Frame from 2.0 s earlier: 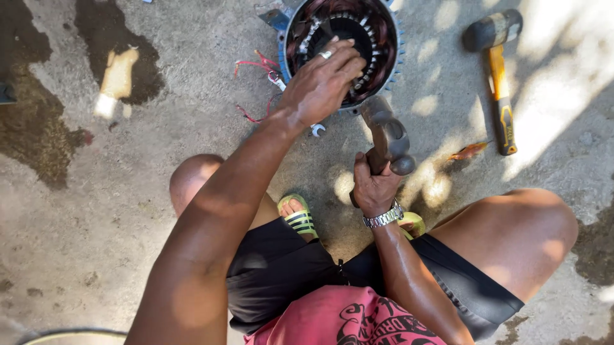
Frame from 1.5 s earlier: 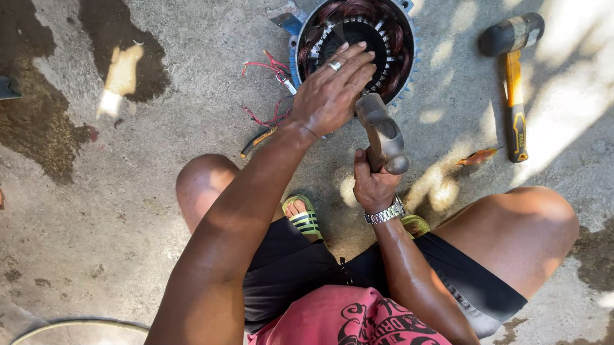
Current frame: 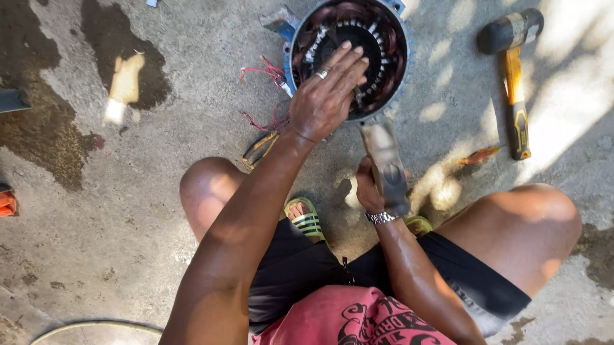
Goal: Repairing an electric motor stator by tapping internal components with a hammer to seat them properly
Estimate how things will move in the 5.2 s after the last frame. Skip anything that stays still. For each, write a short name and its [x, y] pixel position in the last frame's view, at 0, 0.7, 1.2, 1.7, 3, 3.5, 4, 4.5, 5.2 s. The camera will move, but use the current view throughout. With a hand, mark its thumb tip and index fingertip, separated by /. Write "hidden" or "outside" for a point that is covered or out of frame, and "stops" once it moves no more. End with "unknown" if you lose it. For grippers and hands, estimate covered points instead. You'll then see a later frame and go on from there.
steel ball-peen hammer: [386, 168] [392, 171] [365, 138] [377, 141] [397, 141] [395, 140] [392, 139] [374, 155] [382, 175]
left hand: [354, 78]/[367, 59] [355, 75]/[365, 59] [354, 78]/[364, 61] [352, 75]/[364, 57] [352, 82]/[361, 74] [350, 83]/[360, 75] [353, 80]/[359, 73] [349, 86]/[367, 74] [359, 80]/[367, 70]
right hand: [362, 155]/[363, 148] [366, 158]/[364, 135] [360, 157]/[363, 155] [362, 155]/[365, 145] [372, 156]/[372, 153] [370, 157]/[373, 150] [369, 156]/[373, 149] [359, 161]/[359, 155] [360, 163]/[358, 153]

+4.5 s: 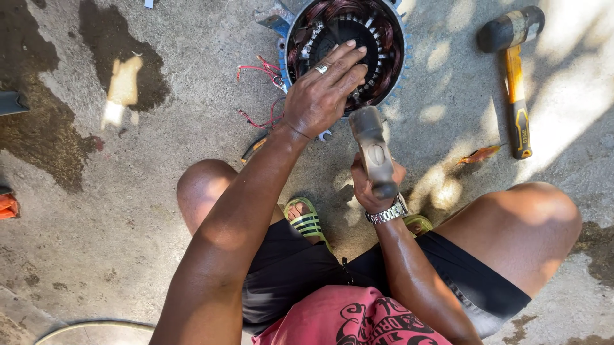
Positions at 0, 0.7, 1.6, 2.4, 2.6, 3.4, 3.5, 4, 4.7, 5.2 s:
steel ball-peen hammer: [373, 151] [381, 171] [378, 134] [372, 165] [359, 137] [360, 125] [360, 141] [362, 142] [360, 126] [357, 130]
left hand: [347, 82]/[365, 70] [357, 76]/[365, 65] [342, 82]/[367, 63] [342, 82]/[368, 64] [348, 80]/[367, 63] [347, 80]/[365, 64] [343, 76]/[363, 60] [342, 75]/[363, 58] [349, 74]/[368, 54] [341, 73]/[365, 55]
right hand: [358, 157]/[359, 152] [359, 159]/[357, 150] [360, 154]/[359, 151] [354, 155]/[360, 154] [352, 154]/[356, 150] [350, 153]/[353, 148] [350, 157]/[359, 143] [354, 166]/[357, 148] [345, 155]/[356, 154] [350, 154]/[351, 151]

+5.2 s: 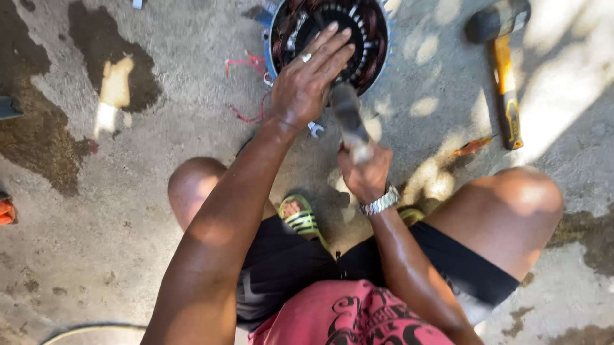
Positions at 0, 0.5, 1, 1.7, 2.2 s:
steel ball-peen hammer: [350, 123] [369, 146] [374, 162] [363, 125] [381, 128]
left hand: [333, 66]/[357, 47] [327, 69]/[358, 47] [326, 64]/[357, 43] [334, 66]/[348, 55] [333, 59]/[341, 47]
right hand: [344, 147]/[345, 143] [351, 149]/[355, 136] [354, 145]/[362, 146] [350, 144]/[350, 141] [361, 151]/[364, 157]

